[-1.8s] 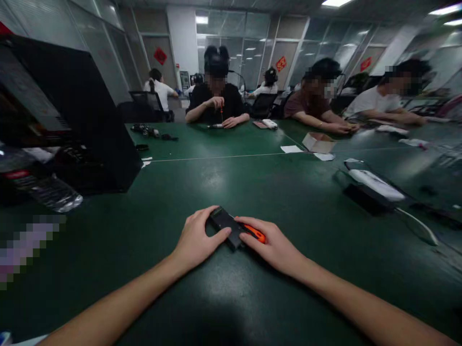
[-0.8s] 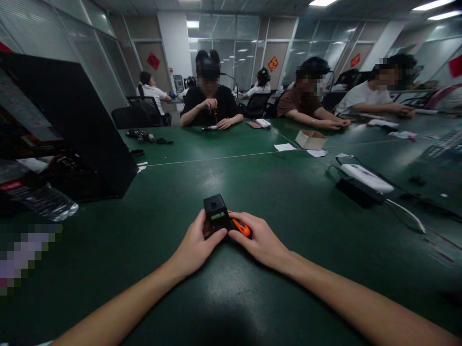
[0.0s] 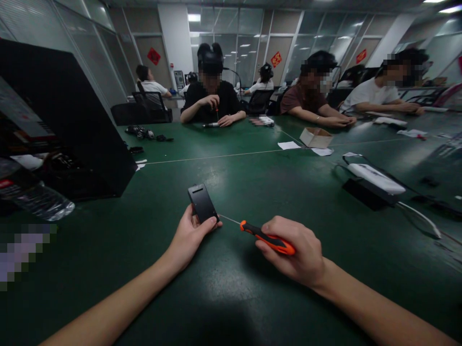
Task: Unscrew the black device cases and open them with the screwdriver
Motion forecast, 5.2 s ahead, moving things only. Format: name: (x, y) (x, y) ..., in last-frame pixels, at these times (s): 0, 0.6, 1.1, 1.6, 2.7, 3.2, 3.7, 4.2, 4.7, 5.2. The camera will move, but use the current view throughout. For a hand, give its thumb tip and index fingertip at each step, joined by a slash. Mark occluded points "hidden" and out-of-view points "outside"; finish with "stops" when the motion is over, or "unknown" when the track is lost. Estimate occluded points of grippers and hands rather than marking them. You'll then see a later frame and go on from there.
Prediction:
orange and black screwdriver: (260, 234) (250, 222) (254, 226) (255, 224) (257, 221) (255, 224) (256, 221) (255, 221) (253, 219) (250, 220)
right hand: (260, 243)/(258, 238) (257, 231)/(253, 222) (260, 236)/(253, 229) (265, 234)/(254, 226) (265, 233)/(264, 229) (266, 238)/(260, 230) (266, 234)/(261, 224) (268, 231)/(263, 223) (260, 236)/(257, 220) (258, 231)/(247, 218)

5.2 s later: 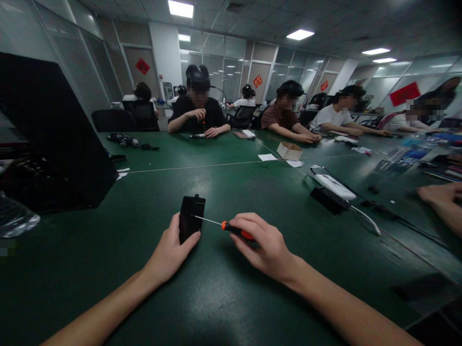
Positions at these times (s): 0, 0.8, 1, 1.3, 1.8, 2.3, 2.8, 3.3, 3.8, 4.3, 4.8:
orange and black screwdriver: (230, 227) (225, 248) (227, 249) (241, 229) (256, 228) (251, 233) (255, 229) (252, 231) (233, 245) (233, 235) (224, 237)
black device case with green circuit board: (191, 219) (205, 247) (202, 249) (200, 241) (203, 248) (202, 249) (204, 250) (203, 249) (204, 249) (204, 252) (204, 254)
left hand: (199, 230)/(193, 215) (209, 259)/(198, 214) (209, 261)/(202, 229) (197, 245)/(195, 220) (207, 254)/(211, 239) (206, 255)/(211, 239) (207, 255)/(211, 240) (206, 256)/(210, 240) (207, 257)/(212, 241) (207, 259)/(213, 242) (207, 261)/(213, 242)
right hand: (237, 237)/(226, 225) (221, 253)/(212, 241) (218, 258)/(210, 239) (234, 239)/(237, 230) (249, 229)/(267, 229) (245, 233)/(262, 233) (246, 229)/(264, 231) (246, 226)/(262, 233) (226, 253)/(235, 252) (231, 244)/(231, 234) (228, 245)/(218, 236)

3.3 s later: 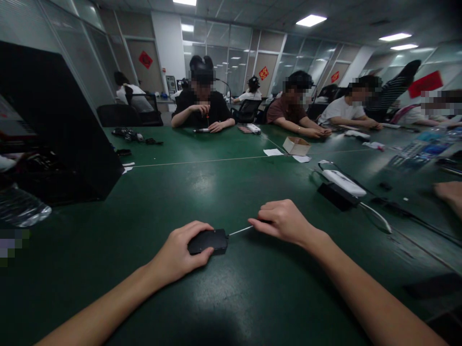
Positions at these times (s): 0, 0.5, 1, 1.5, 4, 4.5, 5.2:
orange and black screwdriver: (256, 226) (236, 239) (237, 229) (228, 231) (244, 221) stops
black device case with green circuit board: (207, 242) (207, 243) (208, 245) (208, 247) (208, 259) (208, 259) (201, 258)
flat black case cover: hidden hidden hidden hidden (211, 250) (210, 248) (186, 212)
left hand: (210, 248)/(214, 233) (211, 250)/(216, 234) (211, 252)/(217, 235) (212, 254)/(217, 235) (214, 262)/(222, 239) (213, 259)/(223, 243) (183, 201)/(195, 209)
right hand: (250, 220)/(266, 227) (230, 246)/(239, 245) (235, 238)/(235, 228) (232, 238)/(222, 229) unknown

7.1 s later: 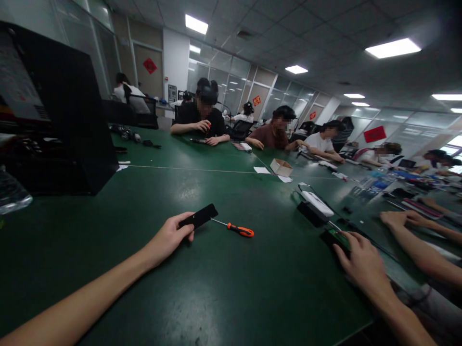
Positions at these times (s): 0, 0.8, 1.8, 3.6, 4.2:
flat black case cover: (199, 218) hidden (341, 241) hidden hidden
left hand: (199, 222)/(200, 223) (210, 248)/(213, 247) (209, 253)/(214, 256) (210, 254)/(215, 255) (211, 242)/(213, 248)
right hand: (335, 241)/(339, 232) (289, 240)/(280, 225) (335, 236)/(335, 231) (332, 228)/(331, 228) (320, 217)/(327, 218)

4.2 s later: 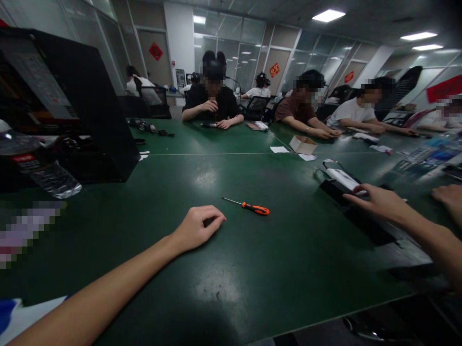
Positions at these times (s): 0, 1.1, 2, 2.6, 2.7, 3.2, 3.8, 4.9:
orange and black screwdriver: (249, 207) (250, 207) (258, 195) (259, 202) (256, 201) (252, 194) (254, 191) (249, 217)
black device case: (336, 194) (229, 242) (227, 237) (227, 236) (227, 236) (228, 237) (227, 236) (224, 235)
white power bank with cable: (345, 181) (332, 179) stops
left hand: (223, 219)/(225, 224) (230, 257)/(239, 226) (233, 239)/(237, 221) (232, 239)/(237, 222) (232, 239)/(237, 221) (233, 240)/(237, 221) (233, 239)/(237, 220) (233, 238)/(235, 226)
right hand: (343, 195)/(353, 196) (255, 215)/(251, 206) (263, 194)/(263, 166) (250, 208)/(261, 180) (246, 209)/(263, 179) (242, 204)/(252, 171) (249, 200)/(255, 169) (237, 219)/(225, 207)

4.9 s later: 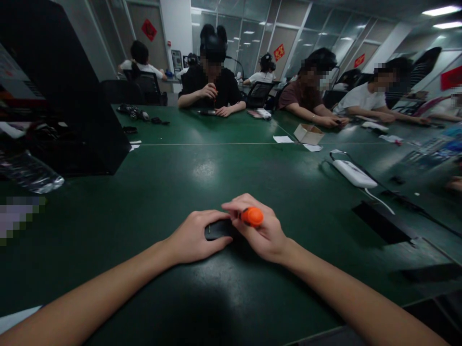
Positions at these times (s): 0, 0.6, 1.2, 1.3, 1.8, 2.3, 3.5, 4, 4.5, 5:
orange and black screwdriver: (249, 217) (246, 192) (260, 193) (257, 194) (250, 200) (248, 201) (244, 200) (234, 231) (238, 229) (291, 228)
left hand: (230, 240)/(234, 226) (231, 242)/(235, 221) (231, 242)/(235, 220) (231, 242)/(235, 220) (231, 243)/(235, 220) (229, 244)/(235, 222) (228, 239)/(236, 230) (229, 237)/(236, 234) (235, 237)/(238, 231) (244, 243)/(239, 223)
right hand: (236, 221)/(221, 208) (243, 208)/(235, 187) (248, 199)/(249, 199) (244, 201)/(245, 198) (245, 210)/(265, 170) (243, 213)/(264, 175) (241, 211)/(244, 181) (248, 236)/(243, 241) (249, 228)/(249, 233) (306, 233)/(286, 232)

